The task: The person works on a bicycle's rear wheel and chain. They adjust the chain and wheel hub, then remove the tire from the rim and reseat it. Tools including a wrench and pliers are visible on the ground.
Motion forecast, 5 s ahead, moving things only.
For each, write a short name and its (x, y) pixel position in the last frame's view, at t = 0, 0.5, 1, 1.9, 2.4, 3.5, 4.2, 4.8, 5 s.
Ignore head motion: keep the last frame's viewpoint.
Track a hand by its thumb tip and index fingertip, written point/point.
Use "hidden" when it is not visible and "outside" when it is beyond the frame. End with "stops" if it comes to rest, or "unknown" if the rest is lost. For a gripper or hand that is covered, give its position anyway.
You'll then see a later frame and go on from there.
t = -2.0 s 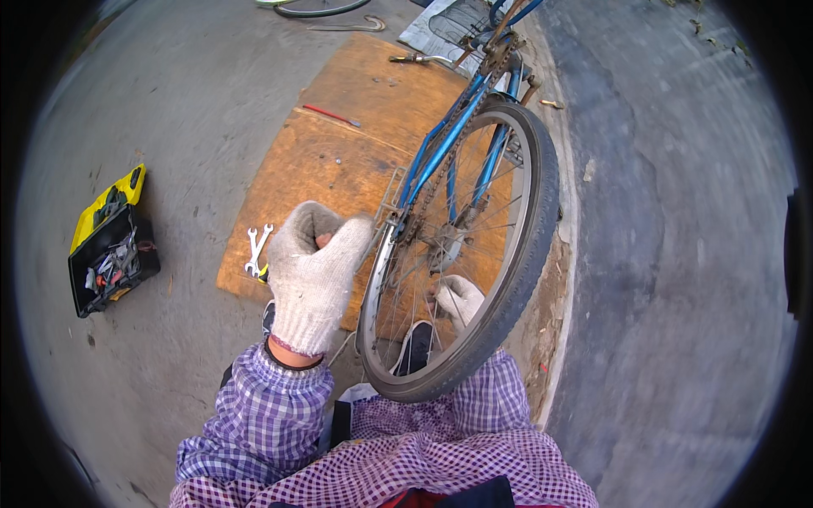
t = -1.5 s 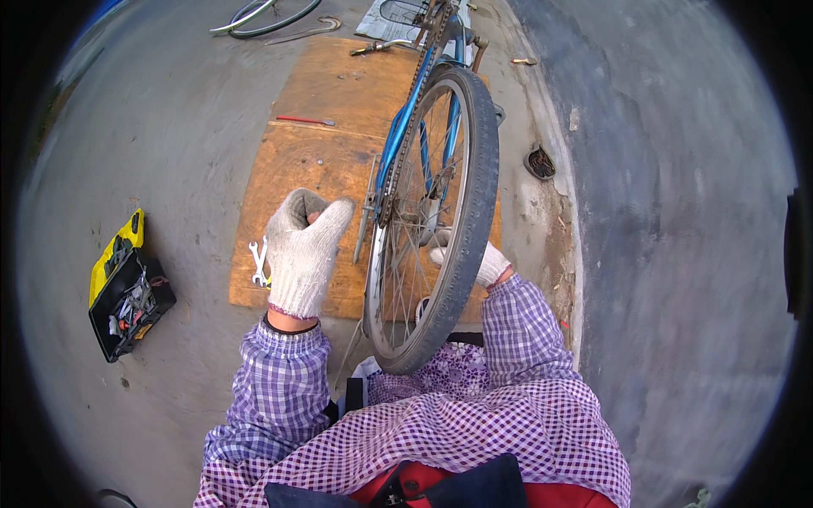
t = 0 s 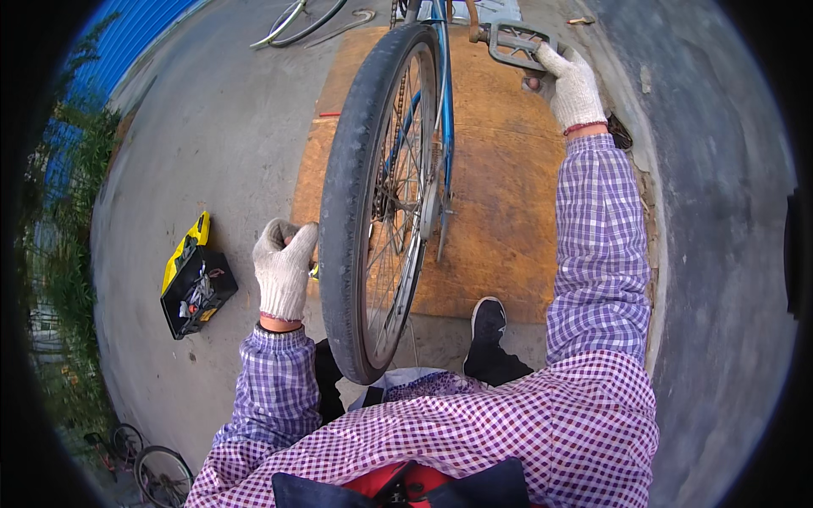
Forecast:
bicycle rear wheel with gray tire: (384, 201) (369, 224) (375, 208) (328, 252) stops
gray bicycle pedal: (518, 46) (499, 47) (523, 55) (279, 175) (279, 175) (279, 175) hidden hidden hidden
left hand: (311, 227)/(298, 246) (291, 252)/(281, 272) (299, 226)/(290, 249) (230, 241)/(231, 256) (239, 245)/(244, 252) (251, 256)/(250, 258) (264, 255)/(262, 263) (273, 257)/(269, 267) (272, 258)/(270, 269)
right hand: (541, 49)/(535, 48) (528, 46)/(524, 40) (543, 53)/(544, 43) (463, 229)/(470, 225) (416, 250)/(421, 242) (413, 231)/(416, 229) (407, 240)/(413, 231) (401, 241)/(427, 216) (399, 242)/(422, 209)

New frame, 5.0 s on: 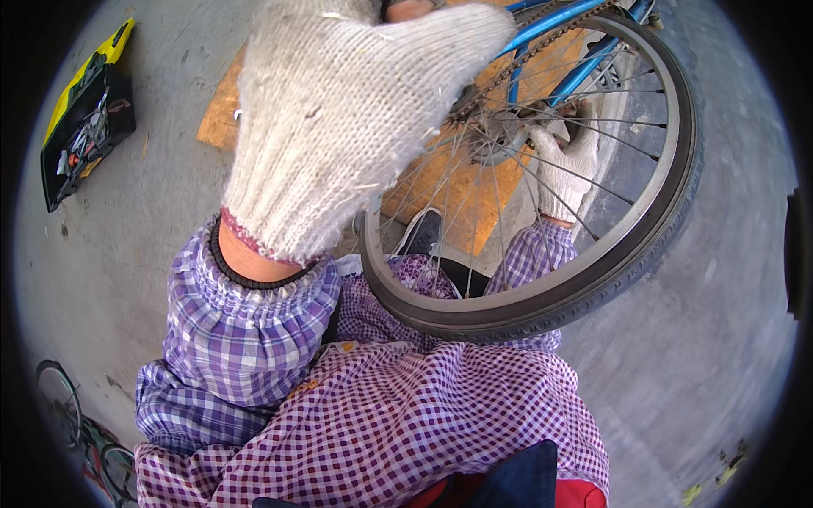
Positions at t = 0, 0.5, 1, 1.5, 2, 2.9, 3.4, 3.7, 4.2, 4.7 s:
left hand: (499, 16)/(439, 41) (476, 24)/(409, 56) (471, 34)/(405, 66) (475, 27)/(404, 57) (461, 36)/(393, 72) (453, 52)/(390, 84) (473, 43)/(411, 71) (482, 44)/(424, 71) (493, 42)/(435, 69) (478, 48)/(422, 75)
right hand: (529, 125)/(576, 103) (524, 126)/(559, 99) (538, 124)/(567, 103) (531, 126)/(566, 103) (521, 124)/(561, 99) (526, 128)/(560, 104) (526, 129)/(567, 105) (549, 123)/(575, 109) (555, 123)/(580, 113) (534, 128)/(571, 109)

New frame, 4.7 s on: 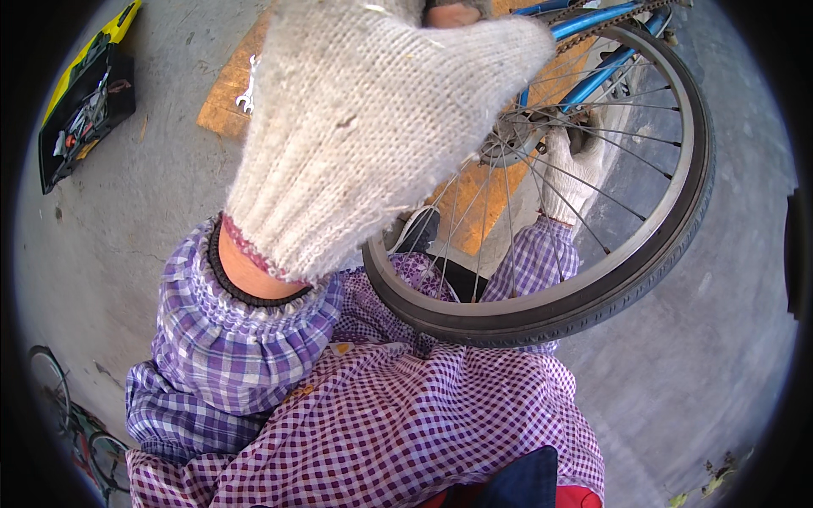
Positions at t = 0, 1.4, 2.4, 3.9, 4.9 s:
left hand: (529, 36)/(463, 59) (502, 42)/(432, 67) (505, 99)/(446, 107) (481, 86)/(427, 90) (486, 102)/(442, 98)

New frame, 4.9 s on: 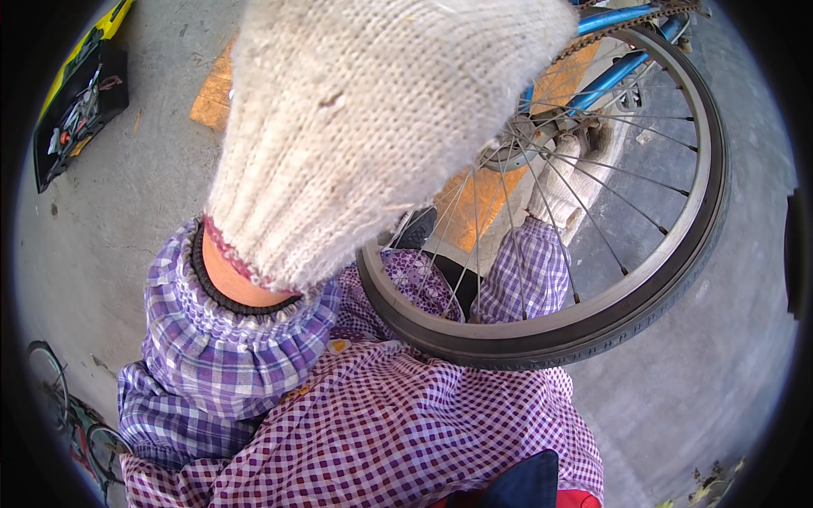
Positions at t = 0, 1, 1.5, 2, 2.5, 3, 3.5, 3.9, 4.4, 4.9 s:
left hand: (532, 92)/(479, 81) (532, 98)/(484, 84) (532, 98)/(484, 80) (529, 100)/(488, 79) (521, 93)/(483, 74) (518, 89)/(482, 68) (522, 91)/(490, 67) (514, 86)/(479, 63) (537, 70)/(499, 47) (726, 103)/(682, 60)
right hand: (565, 135)/(603, 124) (573, 130)/(602, 121) (572, 127)/(594, 120) (579, 134)/(599, 124) (571, 137)/(598, 125) (555, 140)/(590, 125) (555, 138)/(590, 124) (547, 140)/(586, 120) (555, 128)/(594, 116) (622, 125)/(651, 114)

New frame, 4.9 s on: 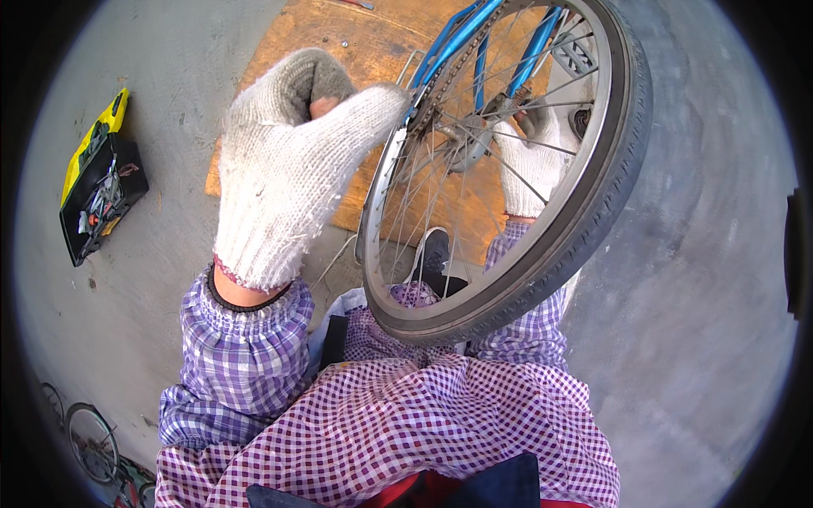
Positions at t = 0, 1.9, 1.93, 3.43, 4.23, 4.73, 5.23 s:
bicycle rear wheel with gray tire: (498, 155) (498, 155) (498, 155) (498, 155) (498, 155) (498, 155) (485, 281)
left hand: (377, 110)/(359, 108) (566, 125)/(548, 111) (568, 121)/(550, 109) outside outside outside outside
right hand: (494, 125)/(529, 101) (608, 120)/(601, 104) (609, 119)/(604, 105) outside/(545, 500) outside/(478, 505) outside outside/(400, 499)

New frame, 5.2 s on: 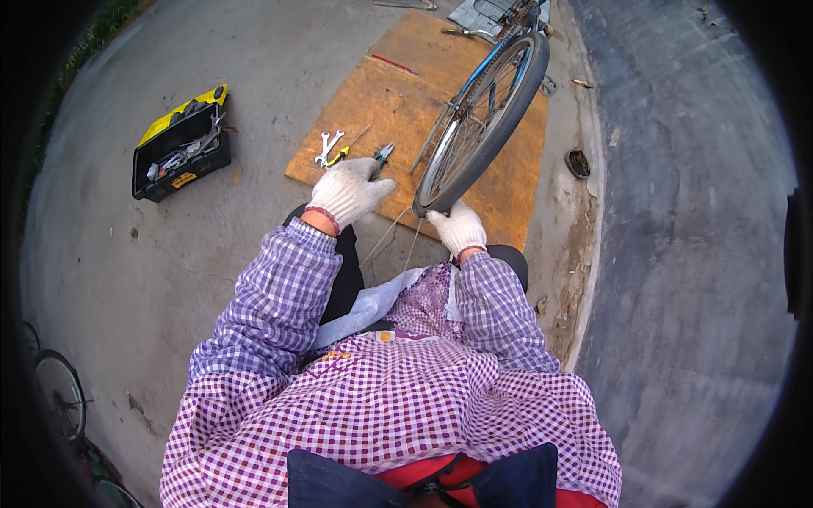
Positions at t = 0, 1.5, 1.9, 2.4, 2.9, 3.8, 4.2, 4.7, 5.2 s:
bicycle rear wheel with gray tire: (480, 123) (520, 119) (525, 101) (527, 71) (555, 65) (576, 65) (574, 65) (545, 81) (479, 134)
left hand: (389, 183)/(369, 183) (431, 187)/(404, 188) (440, 183)/(413, 185) (467, 173)/(438, 174) (511, 153)/(483, 152) (529, 148)/(502, 146) (529, 144)/(502, 142) (495, 149)/(468, 147) (406, 148)/(382, 149)
right hand: (432, 215)/(445, 207) (498, 185)/(507, 173) (506, 174)/(513, 168) (506, 155)/(517, 152) (555, 134)/(562, 132) (578, 129)/(584, 127) (576, 128)/(584, 126) (544, 129)/(552, 129) (495, 192)/(495, 198)

